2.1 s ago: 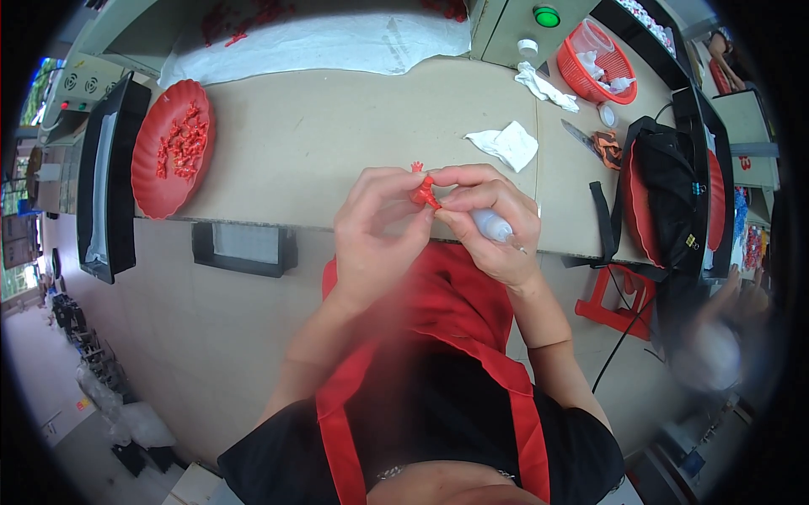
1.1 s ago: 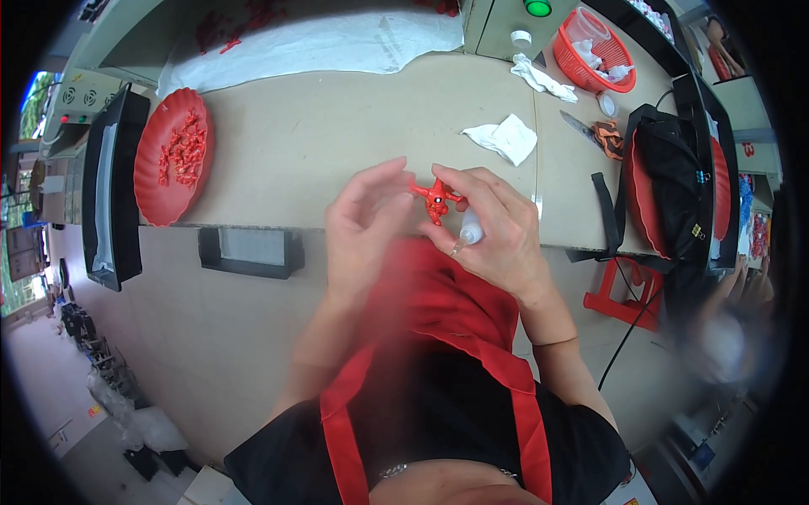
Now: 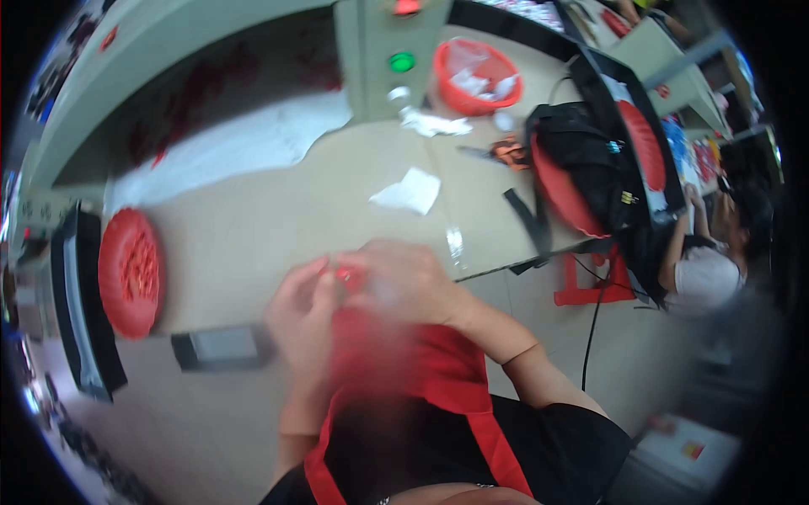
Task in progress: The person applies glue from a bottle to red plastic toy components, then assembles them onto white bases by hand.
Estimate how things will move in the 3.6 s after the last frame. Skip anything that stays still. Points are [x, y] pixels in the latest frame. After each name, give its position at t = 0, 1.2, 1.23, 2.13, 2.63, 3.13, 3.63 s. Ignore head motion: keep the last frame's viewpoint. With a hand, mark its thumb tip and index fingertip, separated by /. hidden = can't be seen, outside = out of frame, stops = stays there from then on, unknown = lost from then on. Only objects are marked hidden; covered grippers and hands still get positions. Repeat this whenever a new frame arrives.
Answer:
red plastic toy figure: [348, 275] [367, 281] [366, 283] [367, 280] stops
translucent glue bottle: [383, 293] [407, 297] [406, 299] [407, 295] stops
left hand: [323, 278]/[321, 263] [345, 282]/[345, 261] stops
right hand: [352, 290]/[339, 257] [368, 297]/[360, 265] [367, 299]/[359, 266] [367, 302]/[357, 262] stops

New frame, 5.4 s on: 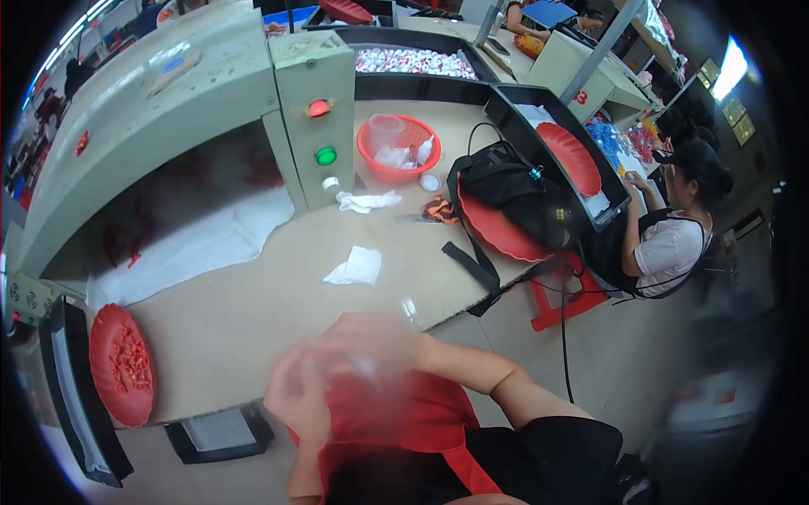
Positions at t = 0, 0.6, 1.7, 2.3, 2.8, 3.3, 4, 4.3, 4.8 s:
translucent glue bottle: [363, 365] [359, 361] [368, 361] [364, 345] [357, 336] [365, 349] [374, 359] [373, 344] [371, 347]
left hand: [308, 358]/[301, 339] [303, 356]/[297, 339] [307, 355]/[299, 337] [319, 349]/[308, 327] [321, 348]/[311, 328] [315, 346]/[299, 329] [296, 351]/[291, 317] [311, 358]/[311, 343] [317, 364]/[312, 351]
right hand: [334, 366]/[317, 337] [331, 371]/[311, 337] [333, 364]/[316, 336] [331, 359]/[320, 329] [331, 357]/[313, 325] [327, 351]/[325, 337] [336, 354]/[334, 349] stops

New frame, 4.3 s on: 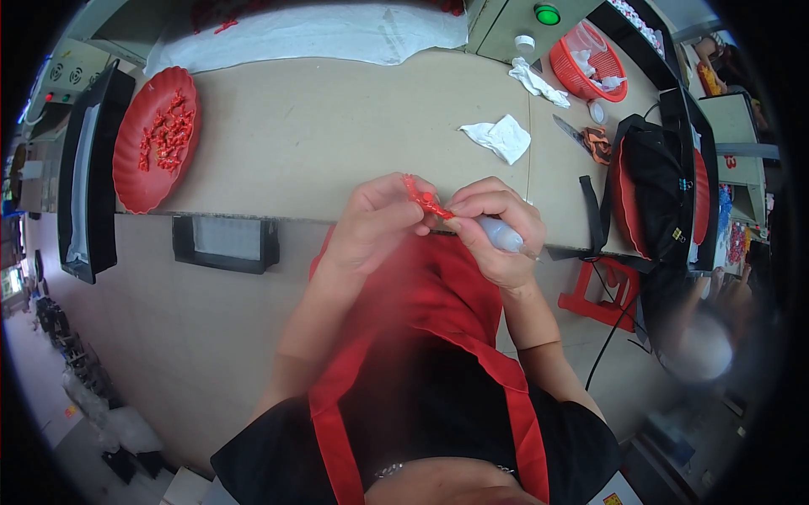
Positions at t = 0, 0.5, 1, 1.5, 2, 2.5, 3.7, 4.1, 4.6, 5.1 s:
red plastic toy figure: [426, 201] [421, 206] [428, 183] [430, 190] [429, 193] [430, 178] [415, 187] [435, 212] stops
translucent glue bottle: [501, 234] [496, 235] [515, 163] [510, 163] [487, 179] [517, 158] [512, 234] [512, 182] [500, 205] [500, 212]
white square tissue: [501, 138] [501, 138] [489, 132] [466, 147] [421, 167] [474, 137] stops
left hand: [413, 209]/[426, 192] [415, 220]/[421, 202] [413, 205]/[418, 171] [420, 204]/[410, 175] [423, 198]/[410, 173] [420, 188]/[418, 153] [404, 199]/[410, 168] [412, 210]/[429, 186] [421, 221]/[433, 202] [422, 218]/[430, 198]
right hand: [454, 220]/[460, 211] [453, 218]/[454, 212] [486, 151]/[491, 136] [480, 156]/[481, 152] [443, 184]/[445, 175] [489, 153]/[495, 141] [490, 234]/[503, 198] [487, 189]/[486, 154] [460, 213]/[455, 202] [461, 213]/[458, 203]

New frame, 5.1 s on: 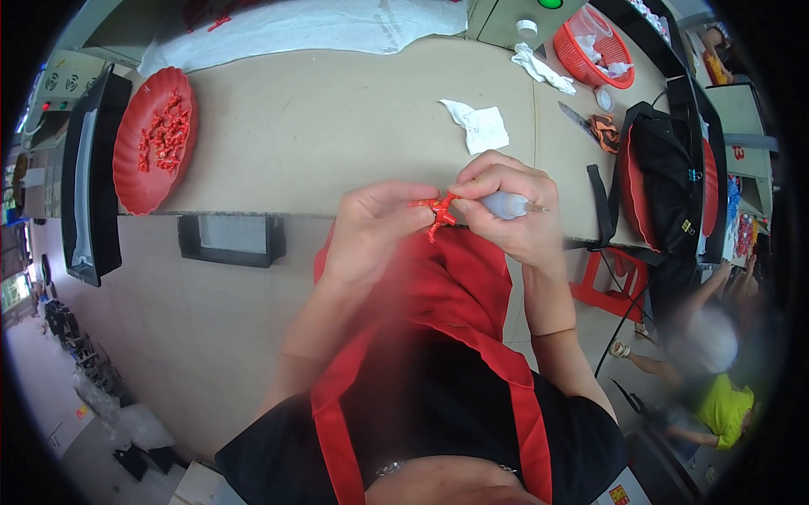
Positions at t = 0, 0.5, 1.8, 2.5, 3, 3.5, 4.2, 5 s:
red plastic toy figure: [440, 210] [437, 209] hidden hidden hidden [447, 199] [454, 172] [451, 182]
translucent glue bottle: [504, 205] [502, 213] [468, 213] [471, 215] [475, 218] [495, 220] [496, 198] [498, 206]
left hand: [424, 212]/[431, 191] [425, 212]/[437, 192] [407, 202]/[417, 183] [410, 204]/[419, 187] [415, 205]/[426, 189] [432, 200]/[439, 182] [431, 176]/[437, 150] [427, 183]/[429, 161]
right hand: [463, 206]/[460, 196] [467, 213]/[457, 189] [451, 234]/[458, 201] [451, 232]/[456, 201] [454, 232]/[457, 203] [462, 215]/[464, 185] [455, 180]/[467, 158] [452, 197]/[461, 173]

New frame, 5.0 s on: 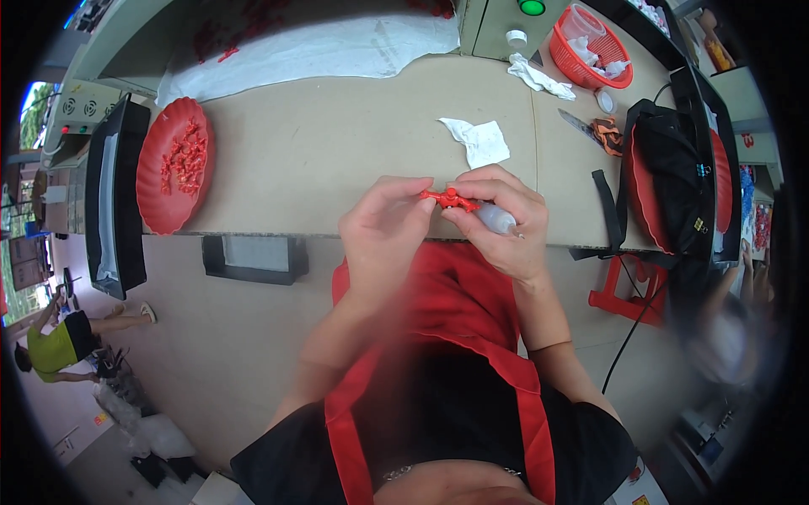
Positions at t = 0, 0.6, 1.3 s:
red plastic toy figure: [449, 199] [442, 201] [429, 184]
left hand: [426, 202]/[426, 180] [427, 206]/[425, 191] [420, 203]/[425, 197]

